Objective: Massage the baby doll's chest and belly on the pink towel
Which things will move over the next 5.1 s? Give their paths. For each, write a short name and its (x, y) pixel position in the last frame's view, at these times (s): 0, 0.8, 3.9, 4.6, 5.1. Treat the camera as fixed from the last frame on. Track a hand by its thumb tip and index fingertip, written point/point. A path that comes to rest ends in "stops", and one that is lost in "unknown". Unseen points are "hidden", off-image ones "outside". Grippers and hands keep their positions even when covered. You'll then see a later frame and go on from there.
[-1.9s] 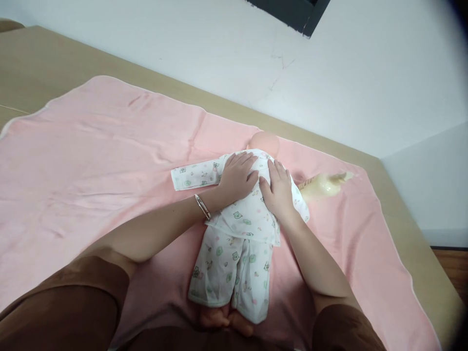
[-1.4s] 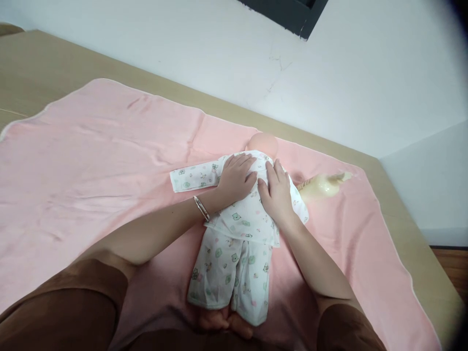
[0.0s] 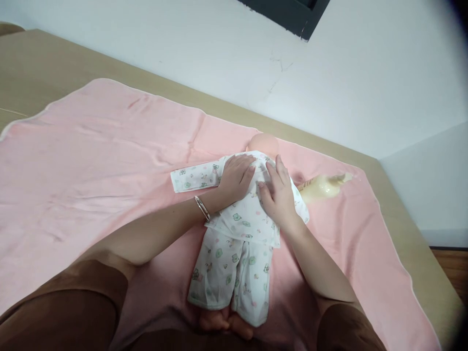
baby doll in white patterned pajamas: (243, 225) (242, 219) (230, 217) (240, 226) (241, 227)
left hand: (253, 166)/(257, 161) (252, 168)/(256, 161) (265, 183)/(300, 181) (258, 147)/(264, 157) (252, 159)/(259, 164)
right hand: (259, 183)/(262, 162) (267, 220)/(260, 192) unknown

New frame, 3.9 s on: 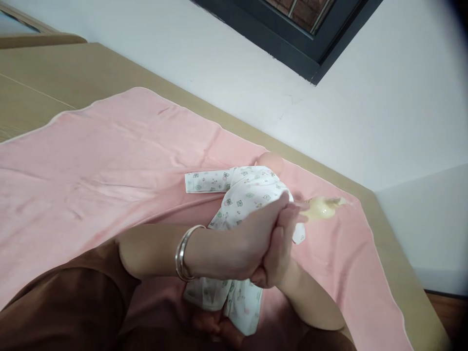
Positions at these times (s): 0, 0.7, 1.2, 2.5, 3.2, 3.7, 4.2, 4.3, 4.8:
baby doll in white patterned pajamas: (241, 216) (242, 231) stops
left hand: (276, 191)/(303, 195) (268, 163)/(272, 172) (260, 172)/(266, 178) (262, 187)/(266, 178) (263, 188)/(267, 175) (265, 189)/(266, 181) (264, 188)/(265, 175) stops

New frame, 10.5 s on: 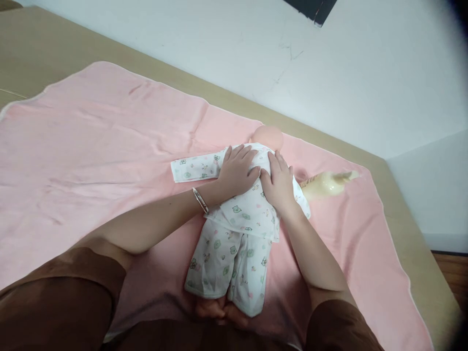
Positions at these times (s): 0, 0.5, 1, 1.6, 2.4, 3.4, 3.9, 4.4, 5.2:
right hand: (264, 170)/(266, 153) (264, 170)/(267, 154) (262, 171)/(266, 156) (263, 172)/(267, 158) (262, 171)/(267, 157) (262, 170)/(268, 153) (265, 171)/(273, 148) (258, 174)/(258, 158) (307, 198)/(307, 166)

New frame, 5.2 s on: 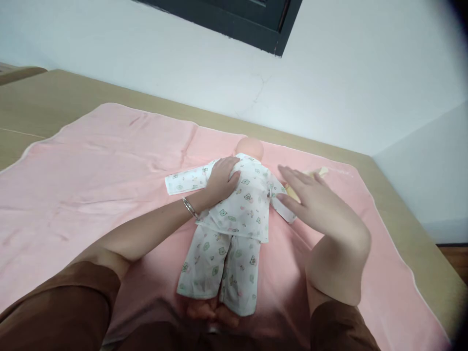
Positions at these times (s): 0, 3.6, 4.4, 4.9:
baby doll in white patterned pajamas: (233, 220) (207, 203) (228, 221) (229, 221)
left hand: (239, 171)/(241, 161) (275, 210)/(297, 163) (240, 157)/(246, 154) (237, 159)/(245, 161)

